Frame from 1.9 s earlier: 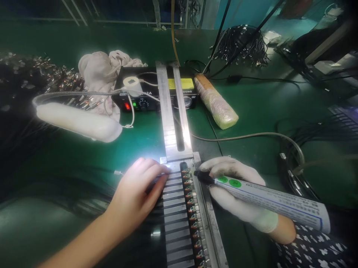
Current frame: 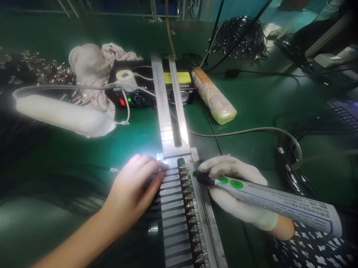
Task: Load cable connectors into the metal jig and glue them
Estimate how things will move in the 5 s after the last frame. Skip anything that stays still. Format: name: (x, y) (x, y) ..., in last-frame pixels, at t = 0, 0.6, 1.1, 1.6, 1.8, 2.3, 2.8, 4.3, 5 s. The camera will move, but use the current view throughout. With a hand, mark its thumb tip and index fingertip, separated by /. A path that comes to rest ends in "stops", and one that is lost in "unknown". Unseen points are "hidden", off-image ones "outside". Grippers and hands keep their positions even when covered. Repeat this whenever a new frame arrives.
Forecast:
glue dispenser pen with green stickers: (267, 199) (269, 200) (268, 198) (283, 213) (277, 216) (274, 213) (276, 213) (284, 229) (279, 225)
right hand: (208, 185)/(210, 181) (210, 188)/(212, 184) (209, 186)/(211, 181) (216, 194)/(219, 187) (214, 199)/(215, 192) (211, 197)/(212, 190) (212, 198)/(213, 191) (214, 213)/(215, 202) (210, 207)/(213, 195)

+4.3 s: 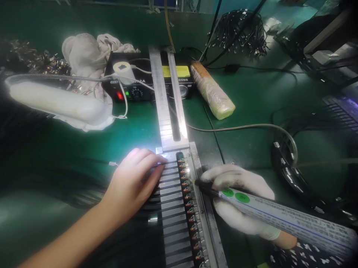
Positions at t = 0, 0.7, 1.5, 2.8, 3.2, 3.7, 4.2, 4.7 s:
glue dispenser pen with green stickers: (277, 214) (272, 211) (280, 221) (281, 225) (284, 227) (278, 221) (302, 251) (289, 238)
right hand: (211, 202)/(213, 192) (208, 198)/(211, 185) (212, 205)/(215, 194) (214, 210)/(216, 200) (216, 207)/(219, 202) (212, 204)/(215, 196) (223, 219)/(225, 210) (216, 223)/(217, 206)

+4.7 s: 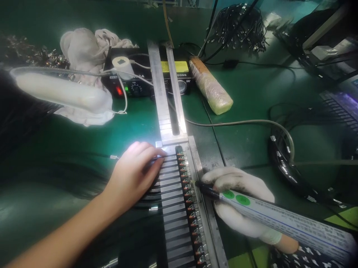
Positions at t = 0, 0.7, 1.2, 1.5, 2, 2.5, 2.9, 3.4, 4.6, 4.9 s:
glue dispenser pen with green stickers: (278, 217) (281, 220) (277, 215) (285, 220) (287, 231) (287, 233) (287, 234) (290, 235) (294, 250) (292, 247)
right hand: (212, 209)/(213, 193) (213, 210)/(215, 195) (212, 202)/(214, 192) (218, 206)/(220, 195) (217, 212)/(219, 202) (219, 213)/(218, 204) (220, 211)/(219, 205) (221, 217)/(222, 203) (224, 223)/(222, 216) (223, 220)/(222, 214)

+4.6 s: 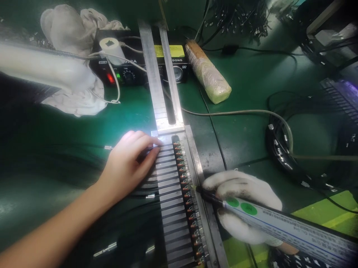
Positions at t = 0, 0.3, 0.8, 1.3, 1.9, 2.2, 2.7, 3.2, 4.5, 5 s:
glue dispenser pen with green stickers: (285, 228) (284, 226) (286, 224) (291, 238) (293, 240) (292, 238) (296, 240) (296, 256) (295, 251) outside
right hand: (219, 207)/(216, 200) (218, 204)/(217, 198) (218, 210)/(218, 196) (220, 215)/(219, 206) (222, 215)/(219, 209) (222, 214)/(219, 209) (223, 216)/(222, 207) (223, 223)/(220, 219) (224, 221)/(221, 217) (231, 241)/(230, 232)

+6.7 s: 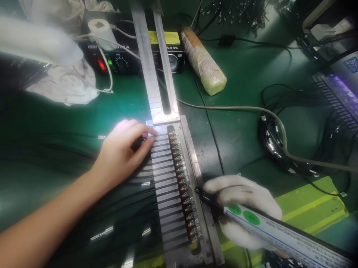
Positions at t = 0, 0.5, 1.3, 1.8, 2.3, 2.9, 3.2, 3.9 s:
glue dispenser pen with green stickers: (286, 237) (289, 253) (291, 256) (290, 252) (290, 249) outside stops
right hand: (220, 217)/(220, 208) (221, 227)/(219, 219) (224, 232)/(221, 222) (224, 227)/(220, 221) (222, 223)/(221, 216) (225, 237)/(223, 231) (225, 240)/(222, 232) (229, 237)/(225, 234)

